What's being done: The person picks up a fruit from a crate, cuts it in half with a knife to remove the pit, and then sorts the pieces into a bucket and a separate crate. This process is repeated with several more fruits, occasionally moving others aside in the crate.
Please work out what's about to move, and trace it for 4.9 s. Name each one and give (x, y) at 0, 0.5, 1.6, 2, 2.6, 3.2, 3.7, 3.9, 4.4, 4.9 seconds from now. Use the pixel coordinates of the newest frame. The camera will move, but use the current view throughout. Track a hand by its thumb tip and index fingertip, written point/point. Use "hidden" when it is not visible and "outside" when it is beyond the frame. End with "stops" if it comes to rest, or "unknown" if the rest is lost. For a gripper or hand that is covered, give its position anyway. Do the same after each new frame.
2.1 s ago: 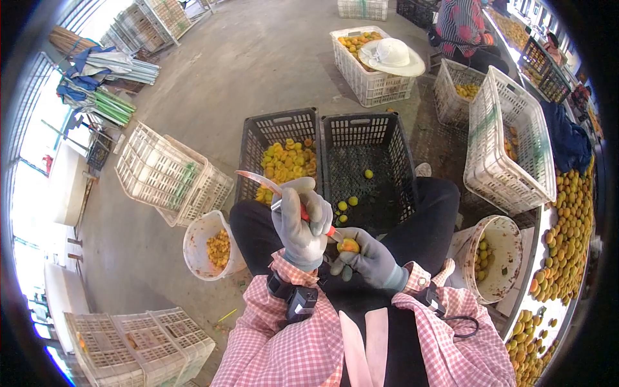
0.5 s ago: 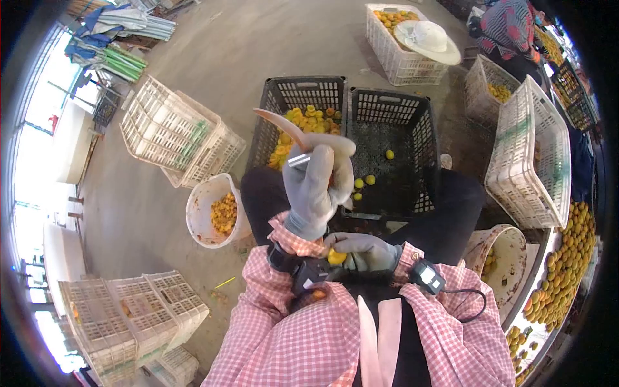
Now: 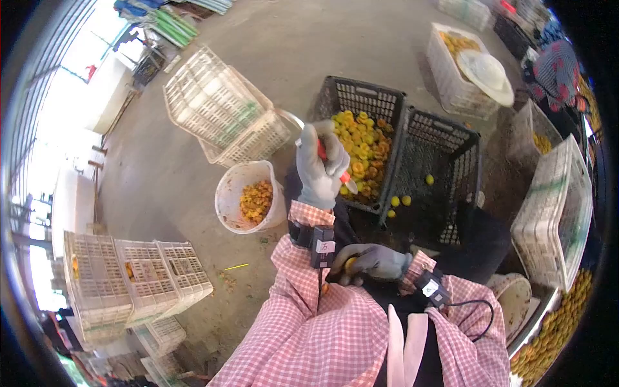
red-handled curved knife: (320, 148) (260, 179) (218, 219) (301, 144) (371, 138) (380, 147) (394, 163) (393, 171) (414, 201) (442, 247)
orange-yellow apricot half: (349, 263) (364, 179) hidden hidden hidden hidden hidden hidden hidden hidden
yellow apricot: (395, 201) (395, 201) (395, 201) (395, 201) hidden hidden (431, 199) (439, 178) (454, 212) (487, 255)
yellow-green apricot: (429, 180) (429, 180) (429, 180) (429, 180) (429, 180) (420, 192) stops
left hand: (305, 133)/(331, 127) (246, 172)/(261, 165) (193, 206)/(204, 199) (285, 131)/(303, 128) (365, 130)/(376, 142) (378, 141)/(386, 155) (399, 156)/(403, 169) (404, 165)/(401, 175) (427, 222)/(423, 208) (445, 260)/(445, 250)
right hand: (348, 271)/(337, 270) (366, 169)/(358, 168) (269, 194)/(265, 181) (421, 203)/(420, 201) (391, 210)/(389, 203) (419, 195)/(423, 187) (433, 193)/(427, 195) (439, 172)/(435, 171) (436, 212)/(434, 202) (483, 264)/(472, 239)

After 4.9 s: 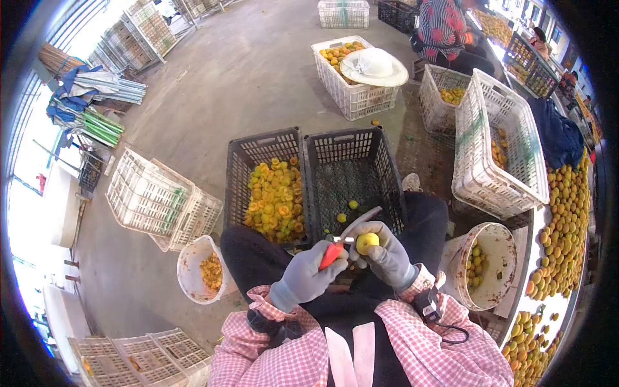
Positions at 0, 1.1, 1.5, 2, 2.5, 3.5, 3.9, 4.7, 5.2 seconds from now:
red-handled curved knife: (335, 252) (328, 284) (321, 287) (322, 270) (331, 259) (325, 283) (329, 281) (308, 273) (324, 274)
yellow apricot: (368, 243) (349, 278) (356, 277) (351, 267) (364, 257) (364, 266) (361, 267) (378, 240) (370, 255)
left hand: (343, 261)/(340, 253) (338, 301)/(336, 288) (339, 303)/(339, 289) (342, 281)/(336, 256) (347, 269)/(340, 251) (340, 284)/(333, 266) (335, 280)/(329, 262) (324, 275)/(321, 267) (339, 275)/(342, 259)
right hand: (376, 250)/(360, 232) (347, 294)/(339, 270) (339, 293)/(342, 271) (335, 277)/(341, 260) (352, 270)/(347, 246) (359, 287)/(356, 255) (357, 290)/(352, 258) (375, 250)/(376, 214) (358, 273)/(359, 234)

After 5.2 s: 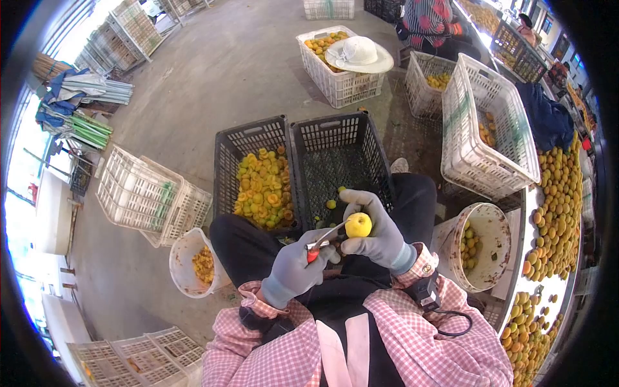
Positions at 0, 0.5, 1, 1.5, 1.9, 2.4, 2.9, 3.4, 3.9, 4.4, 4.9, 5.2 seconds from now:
red-handled curved knife: (313, 253) (320, 258) (321, 239) (324, 241) (315, 240) (323, 196) hidden hidden hidden hidden hidden hidden
yellow apricot: (358, 225) (356, 236) (349, 214) (344, 213) (335, 214) (365, 208) (359, 219) (358, 222) (359, 232) (359, 241) (371, 241) (358, 213)
left hand: (329, 253)/(331, 236) (325, 258)/(322, 235) (331, 243)/(324, 223) (336, 243)/(328, 231) (324, 242)/(320, 235) (336, 200)/(327, 192) (370, 233)/(354, 201) (373, 227)/(347, 214) (370, 248)/(348, 220) (351, 240)/(342, 224) (385, 252)/(358, 238) (371, 236)/(343, 218)
right hand: (347, 247)/(346, 209) (349, 264)/(343, 227) (337, 231)/(336, 203) (350, 219)/(335, 200) (346, 209)/(332, 202) (374, 195)/(357, 199) (352, 222)/(347, 203) (363, 190)/(348, 207) (351, 197)/(334, 203) (351, 200)/(338, 212) (380, 212)/(365, 224) (361, 182)/(357, 199)

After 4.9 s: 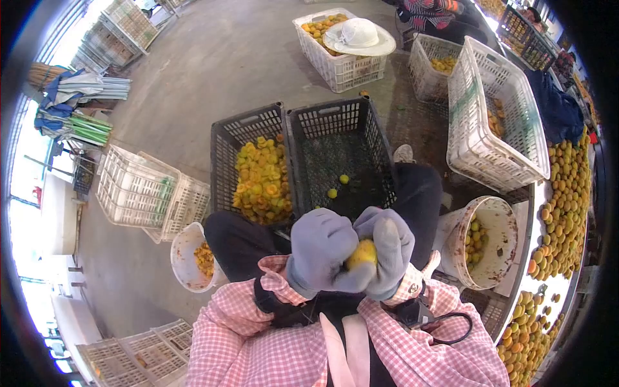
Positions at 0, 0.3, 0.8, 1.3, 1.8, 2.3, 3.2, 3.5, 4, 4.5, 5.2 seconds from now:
yellow apricot: (362, 255) (351, 218) (348, 239) (338, 220) (341, 245) (343, 257) (349, 248) (345, 241) (357, 208) (360, 198) (361, 193)
left hand: (376, 268)/(347, 251) (365, 244)/(336, 222) (362, 244)/(336, 230) (345, 228)/(321, 217) (348, 254)/(331, 226) (361, 267)/(330, 241) (365, 259)/(336, 232) (366, 255)/(336, 235) (241, 184)/(266, 212) (251, 181)/(272, 185) (268, 172)/(281, 175)
right hand: (371, 225)/(356, 235) (354, 183)/(350, 203) (351, 200)/(339, 214) (340, 186)/(339, 206) (324, 227)/(316, 213) (324, 257)/(320, 239) (335, 244)/(328, 222) (355, 211)/(342, 227) (361, 177)/(348, 206) (361, 190)/(360, 189) (349, 193)/(358, 196)

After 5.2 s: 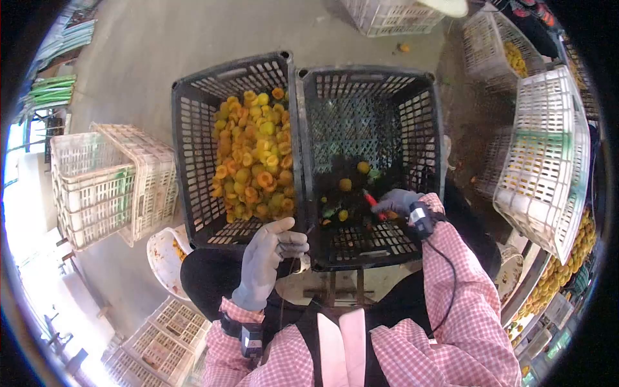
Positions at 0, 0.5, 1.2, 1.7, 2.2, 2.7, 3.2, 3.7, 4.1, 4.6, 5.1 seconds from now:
red-handled curved knife: (372, 201) (314, 320) outside (316, 361) (377, 373) (433, 272) outside (318, 357) (334, 368) outside (349, 384)
yellow apricot: (391, 214) (331, 322) hidden hidden hidden (434, 310) (360, 378) (388, 355) (368, 361) (397, 367) (390, 380)
left hand: (271, 234)/(290, 223) (310, 288)/(310, 255) outside/(360, 374) (320, 362)/(330, 343) (370, 361)/(400, 359) outside outside/(346, 379) outside/(172, 367) (346, 384)/(349, 356) outside/(359, 382) (360, 386)/(366, 371)
right hand: (376, 213)/(384, 214) (326, 311)/(309, 302) (323, 384)/(319, 374) (334, 366)/(335, 351) (388, 381)/(392, 373) (452, 295)/(441, 292) (353, 375)/(342, 371) (380, 356)/(375, 350) (351, 370)/(348, 361) (379, 377)/(383, 359) (372, 385)/(371, 379)

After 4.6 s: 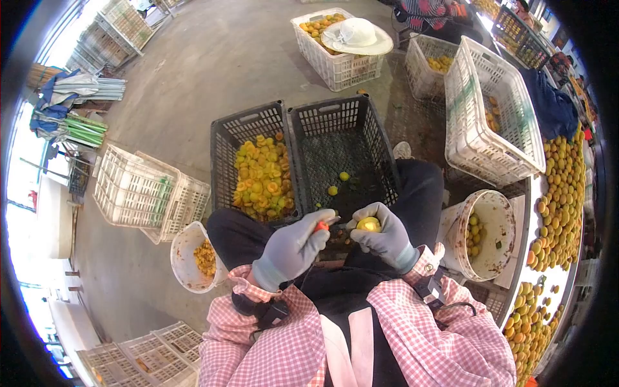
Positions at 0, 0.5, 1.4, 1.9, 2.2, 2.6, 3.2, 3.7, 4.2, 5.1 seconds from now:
red-handled curved knife: (320, 227) (330, 250) (318, 238) (305, 245) (304, 241) (299, 228) (288, 218) (312, 245) (289, 227) (280, 235)
yellow apricot: (368, 226) (365, 235) (358, 232) (342, 263) (355, 272) (356, 238) (341, 248) (346, 272) (347, 255) (343, 257)
left hand: (328, 234)/(328, 214) (343, 256)/(339, 227) (330, 253)/(316, 198) (325, 241)/(328, 208) (327, 252)/(338, 211) (303, 215)/(305, 175) (272, 191)/(300, 178) (295, 222)/(333, 230) (266, 202)/(299, 188) (250, 217)/(288, 210)
right hand: (356, 238)/(352, 219) (349, 241)/(346, 234) (352, 215)/(345, 221) (330, 251)/(325, 262) (335, 263)/(333, 273) (340, 236)/(338, 236) (328, 259)/(327, 244) (343, 271)/(328, 266) (336, 267)/(335, 250) (329, 272)/(328, 259)

